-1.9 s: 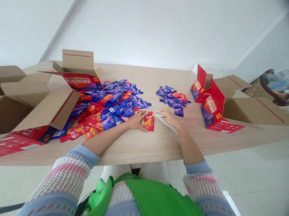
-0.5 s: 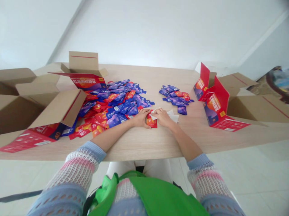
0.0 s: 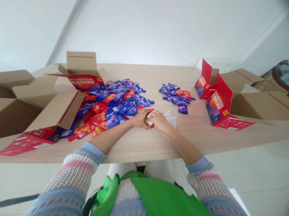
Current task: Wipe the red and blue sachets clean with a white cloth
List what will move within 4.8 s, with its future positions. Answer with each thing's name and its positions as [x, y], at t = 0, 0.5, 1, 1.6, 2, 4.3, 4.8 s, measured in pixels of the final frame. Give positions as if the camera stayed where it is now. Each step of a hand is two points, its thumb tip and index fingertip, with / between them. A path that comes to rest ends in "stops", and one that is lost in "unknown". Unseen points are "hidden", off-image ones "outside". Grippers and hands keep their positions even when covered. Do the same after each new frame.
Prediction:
right hand: [151, 123]/[147, 122] [155, 119]/[148, 116] [150, 123]/[146, 120] [154, 117]/[150, 116] [151, 124]/[147, 124] unknown

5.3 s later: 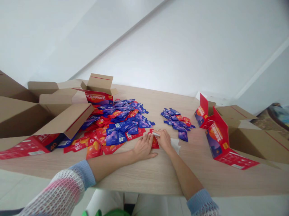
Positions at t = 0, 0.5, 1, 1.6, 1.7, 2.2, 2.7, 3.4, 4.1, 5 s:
white cloth: [174, 145] [169, 152] [156, 147] [164, 142] [166, 141] [155, 153] [171, 144] [168, 154] [167, 151] [159, 146]
red sachet: [154, 142] [154, 140] [148, 134] [153, 141] [153, 142] [146, 144] [152, 140] [149, 143] stops
left hand: [157, 154]/[154, 136] [157, 146]/[153, 140] [146, 135]/[150, 134] [150, 141]/[155, 141] [149, 141]/[154, 140] [148, 142]/[152, 141] [148, 140]/[153, 139] [148, 137]/[152, 138] [151, 141]/[155, 139] [149, 139]/[153, 138]
right hand: [157, 135]/[153, 131] [165, 134]/[165, 130] [157, 133]/[160, 131] [162, 130]/[162, 127] [165, 128]/[166, 126] [148, 140]/[147, 135] [169, 131]/[168, 129] [155, 142]/[148, 143] [160, 143]/[158, 137] [155, 134]/[156, 133]

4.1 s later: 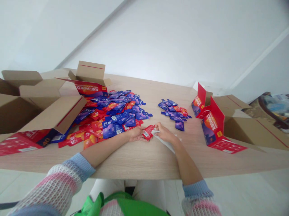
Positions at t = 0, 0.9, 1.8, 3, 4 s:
white cloth: [164, 141] [156, 137] [154, 143] [155, 141] [155, 147]
left hand: [148, 132]/[152, 131] [146, 131]/[150, 130] [145, 135]/[149, 133] [146, 131]/[151, 131] [144, 126]/[148, 129]
right hand: [157, 134]/[155, 129] [152, 125]/[153, 124] [148, 128]/[148, 126] [149, 128]/[150, 125] [146, 135]/[142, 130]

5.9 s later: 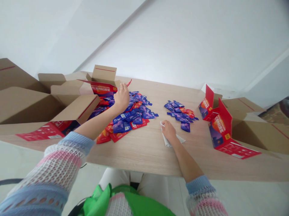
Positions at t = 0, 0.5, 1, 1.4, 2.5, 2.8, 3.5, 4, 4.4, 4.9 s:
white cloth: [167, 139] [167, 139] [167, 135] [177, 129] [177, 129] [175, 129] [167, 133] [163, 143] [167, 132] [168, 141]
red sachet: [128, 84] [125, 100] stops
blue sachet: hidden hidden hidden hidden [157, 132] [159, 135] [156, 133] [155, 138] [157, 131] [157, 128]
left hand: [126, 93]/[125, 86] [125, 103]/[124, 101] [146, 98]/[147, 98] [177, 112]/[177, 110] [155, 125]/[159, 129] [156, 136]/[163, 130] [156, 139]/[160, 127] [152, 144]/[159, 130] [157, 139]/[161, 124] [157, 139]/[160, 123]
right hand: [162, 126]/[162, 124] [163, 127]/[163, 125] [166, 122]/[165, 120] [182, 118]/[181, 116] [182, 118]/[182, 117] [176, 119]/[176, 117] [163, 123]/[162, 121] [151, 134]/[151, 132] [161, 124]/[160, 124] [161, 137]/[154, 131]

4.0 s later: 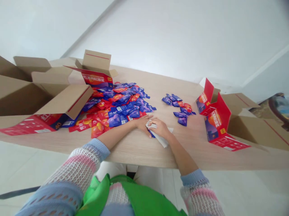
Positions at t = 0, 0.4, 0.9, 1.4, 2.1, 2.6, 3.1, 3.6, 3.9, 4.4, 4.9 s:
white cloth: [160, 137] [164, 126] [165, 135] [166, 128] [176, 127] [164, 125] [159, 126] [162, 122] [165, 122] [160, 127] [167, 123]
blue sachet: [152, 132] [154, 125] [154, 122] [155, 124] [153, 122] [152, 123] [152, 123] [153, 123] stops
left hand: [149, 138]/[157, 124] [154, 133]/[158, 118] [154, 133]/[157, 117] [152, 132]/[154, 108] [154, 132]/[153, 107] [152, 132]/[153, 108] [152, 130]/[148, 106] [152, 131]/[152, 108] [154, 130]/[150, 107] [153, 131]/[151, 106] [153, 130]/[148, 105]
right hand: [148, 128]/[149, 126] [159, 118]/[158, 118] [158, 131]/[151, 125] [161, 122]/[157, 118] [159, 127]/[153, 126] [160, 120]/[158, 116] [156, 120]/[157, 119] [157, 119]/[155, 116] [164, 117]/[161, 112] [153, 123]/[149, 119] [164, 117]/[162, 113]

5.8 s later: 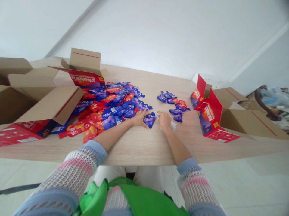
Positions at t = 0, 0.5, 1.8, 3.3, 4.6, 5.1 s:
white cloth: [171, 125] [160, 132] [154, 131] [156, 124] [159, 123] [163, 123]
left hand: [148, 130]/[150, 110] [149, 130]/[147, 106] [148, 130]/[149, 109] [149, 129]/[150, 110] [149, 123]/[147, 106] unknown
right hand: [160, 115]/[157, 112] [151, 121]/[146, 120] [146, 122]/[145, 121] [152, 115]/[155, 115] [157, 114]/[159, 112] [162, 114]/[165, 112]

